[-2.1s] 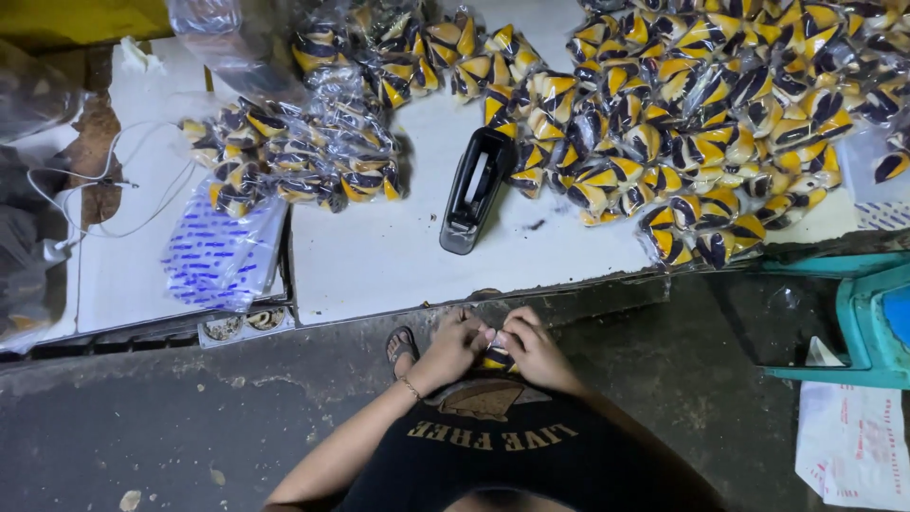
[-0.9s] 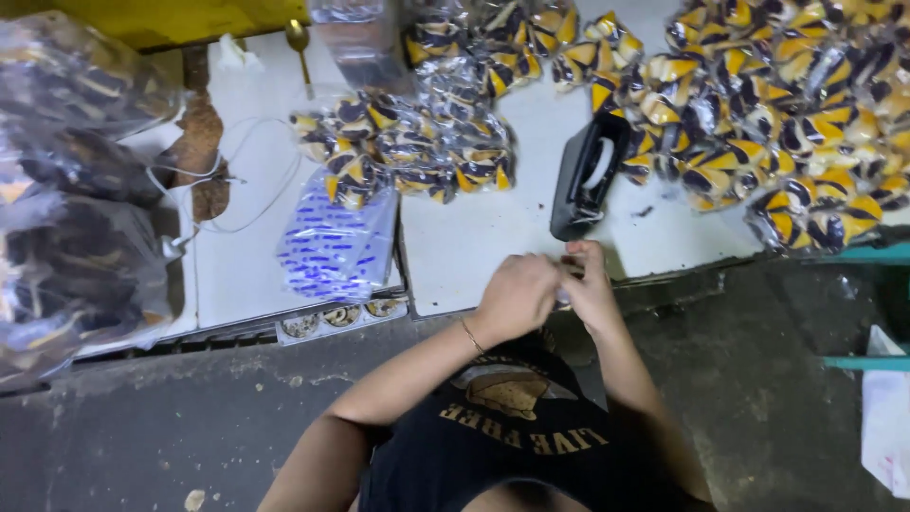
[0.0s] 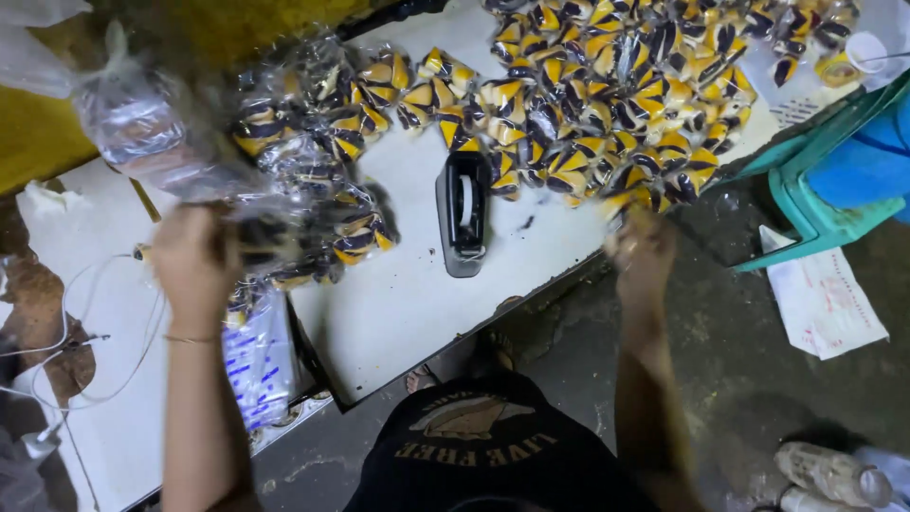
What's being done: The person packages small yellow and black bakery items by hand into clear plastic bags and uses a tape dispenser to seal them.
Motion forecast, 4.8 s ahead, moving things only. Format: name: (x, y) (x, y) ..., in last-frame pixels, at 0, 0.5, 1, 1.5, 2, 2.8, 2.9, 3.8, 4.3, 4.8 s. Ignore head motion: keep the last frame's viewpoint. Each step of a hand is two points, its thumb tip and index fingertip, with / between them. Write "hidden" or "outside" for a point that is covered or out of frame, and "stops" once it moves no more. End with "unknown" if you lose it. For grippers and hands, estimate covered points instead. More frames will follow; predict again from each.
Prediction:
clear bag of yellow and black pastries: (259, 235) (536, 261) (557, 297) (551, 324) (523, 344) (454, 321) (451, 320) (449, 346) (492, 328) (689, 162)
clear bag of yellow and black pastries: (242, 299) (242, 299) (242, 299) (242, 299) (242, 299) (242, 299) (242, 299) (220, 287) (226, 310) (440, 331)
left hand: (218, 223)/(226, 217) (530, 220)/(514, 228) (554, 255)/(554, 270) (559, 325)/(559, 325) (525, 339)/(515, 338) (435, 308)/(425, 300) (430, 308)/(423, 301) (234, 303)/(207, 270) (228, 331)/(219, 321) (438, 290)/(436, 284)
right hand: (631, 211)/(629, 242) (531, 285)/(522, 233) (571, 305)/(565, 307) (547, 306)/(548, 283) (523, 334)/(522, 329) (479, 263)/(486, 261) (477, 276)/(482, 272) (445, 367)/(443, 334) (484, 346)/(489, 310) (696, 138)/(711, 148)

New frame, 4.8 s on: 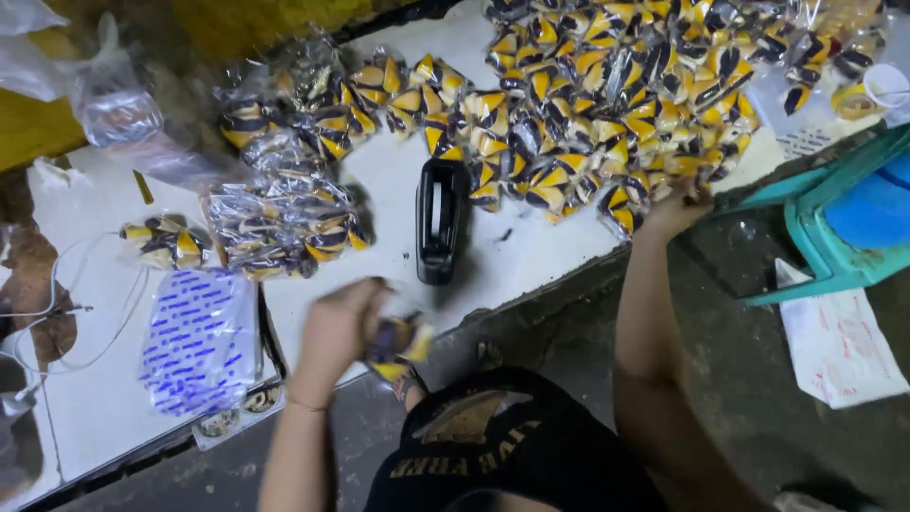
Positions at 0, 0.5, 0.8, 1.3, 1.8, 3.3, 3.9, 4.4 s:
clear bag of yellow and black pastries: (395, 341) (526, 272) (531, 277) (407, 330) (306, 325) outside outside (405, 472)
left hand: (385, 301)/(385, 295) (566, 229)/(564, 222) (529, 273)/(524, 269) (402, 317)/(381, 320) (263, 307)/(272, 293) outside outside (414, 484)/(401, 498)
right hand: (683, 168)/(699, 180) (536, 239)/(539, 233) (562, 256)/(560, 260) (453, 316)/(447, 304) (414, 288)/(419, 277) outside outside outside/(396, 502)

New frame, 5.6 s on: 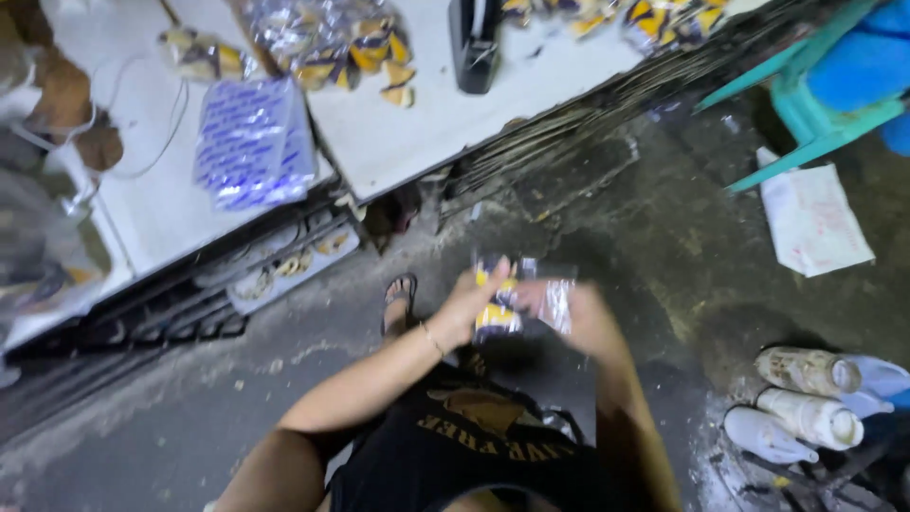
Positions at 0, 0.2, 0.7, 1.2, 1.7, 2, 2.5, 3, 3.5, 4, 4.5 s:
clear bag of yellow and black pastries: (502, 299) (491, 266) (458, 196) (437, 152) (401, 175) (374, 174) (277, 166) (281, 172) (298, 169) (310, 162) (460, 188)
yellow and black pastry wedge: (398, 74) (398, 74) (398, 74) (398, 74) (398, 74) (398, 74) (398, 74) (398, 74) (424, 69) (427, 61) hidden
yellow and black pastry wedge: (398, 97) (398, 97) (398, 97) (398, 97) (398, 97) (398, 97) (398, 97) (398, 97) (398, 97) (424, 81) hidden
left hand: (507, 260)/(507, 275) (508, 223)/(501, 240) (481, 168)/(486, 168) (463, 156)/(474, 132) (411, 163)/(408, 182) (393, 162)/(394, 185) (267, 129)/(280, 150) (264, 136)/(280, 158) (280, 136)/(293, 158) (295, 124)/(307, 142) (488, 171)/(479, 171)
right hand: (525, 312)/(522, 302) (506, 261)/(503, 244) (459, 201)/(462, 182) (442, 151)/(450, 127) (402, 168)/(422, 162) (363, 179)/(360, 158) (403, 93)/(402, 90) (439, 81)/(436, 68) (431, 80)/(439, 66) (421, 74)/(449, 58) (492, 195)/(488, 192)

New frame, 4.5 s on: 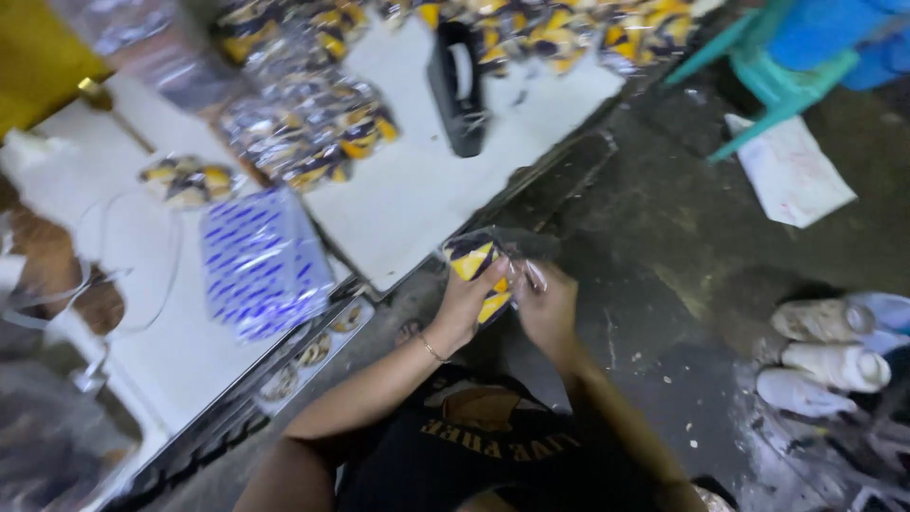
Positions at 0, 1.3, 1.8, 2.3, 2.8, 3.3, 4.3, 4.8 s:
clear bag of yellow and black pastries: (483, 274) (587, 393) (561, 396) (511, 345) (461, 207) (485, 153) outside hidden
clear bag of yellow and black pastries: hidden hidden hidden hidden hidden hidden outside (422, 155)
left hand: (511, 256)/(498, 253) (587, 395)/(572, 389) (562, 387)/(568, 381) (508, 337)/(502, 341) (449, 187)/(445, 174) (465, 137)/(460, 122) outside (446, 136)/(446, 135)
right hand: (517, 274)/(512, 272) (579, 393)/(578, 397) (564, 381)/(564, 373) (510, 337)/(511, 339) (463, 98)/(473, 110) (489, 135)/(487, 136) outside (428, 169)/(423, 169)

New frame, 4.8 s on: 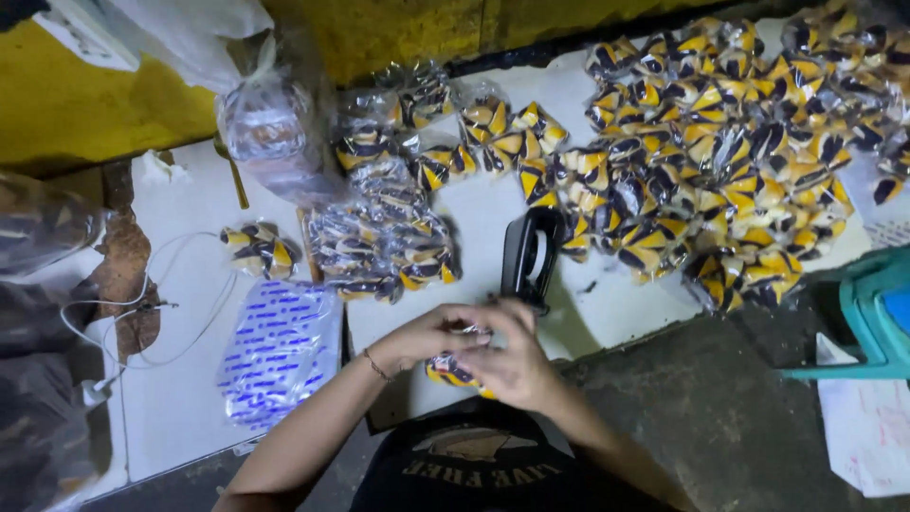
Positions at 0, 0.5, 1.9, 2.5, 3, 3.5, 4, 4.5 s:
clear bag of yellow and black pastries: (459, 363) (449, 422) (503, 373) (565, 309) (569, 211) (625, 268) stops
clear bag of yellow and black pastries: (485, 117) (485, 117) (485, 117) (485, 117) (485, 117) (482, 117) (526, 278) (477, 382)
left hand: (493, 341)/(496, 330) (436, 438)/(441, 434) (493, 362)/(492, 348) (577, 326)/(580, 320) (538, 158)/(519, 144) (466, 108)/(462, 107) (504, 241)/(504, 246) (455, 346)/(458, 354)
right hand: (463, 361)/(459, 359) (452, 397)/(456, 372) (523, 308)/(534, 304) (579, 298)/(602, 273) (583, 216)/(603, 188) (694, 128)/(702, 106) (678, 235)/(704, 197) (598, 364)/(639, 315)

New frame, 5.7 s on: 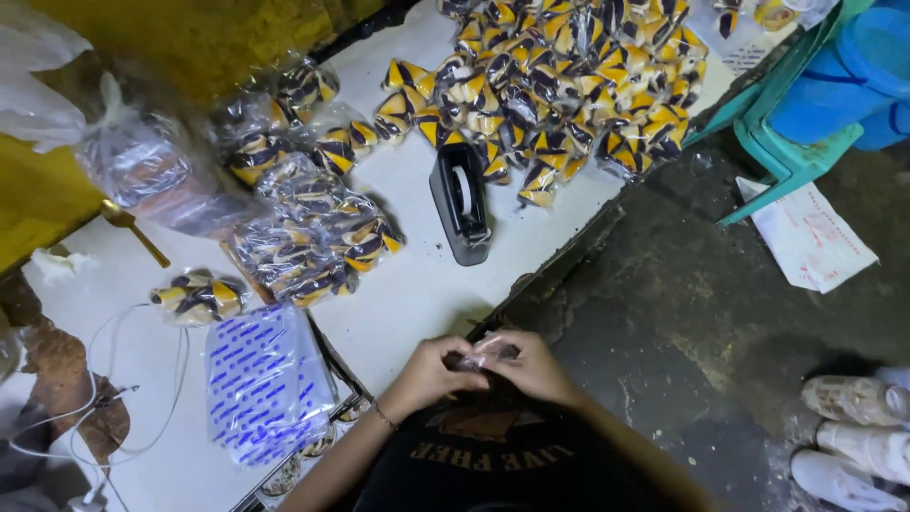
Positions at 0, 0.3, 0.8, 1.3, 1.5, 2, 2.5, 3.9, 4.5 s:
clear bag of yellow and black pastries: (479, 361) (483, 362) (454, 368) (470, 370) (477, 359) (495, 322) (513, 266) hidden hidden
clear bag of yellow and black pastries: (301, 85) (301, 85) (301, 85) (301, 85) (301, 85) (301, 85) (301, 85) (454, 126) (479, 312)
left hand: (490, 385)/(477, 360) (483, 363)/(483, 360) (465, 367)/(455, 336) (471, 362)/(464, 357) (476, 346)/(471, 351) (472, 302)/(463, 256) (485, 247)/(453, 201) (468, 104)/(455, 94) (475, 297)/(464, 295)
right hand: (477, 361)/(477, 350) (490, 335)/(490, 318) (467, 368)/(462, 358) (470, 354)/(473, 362) (475, 343)/(481, 355) (471, 218)/(477, 224) (515, 257)/(513, 256) (450, 125)/(427, 74) (503, 303)/(491, 253)

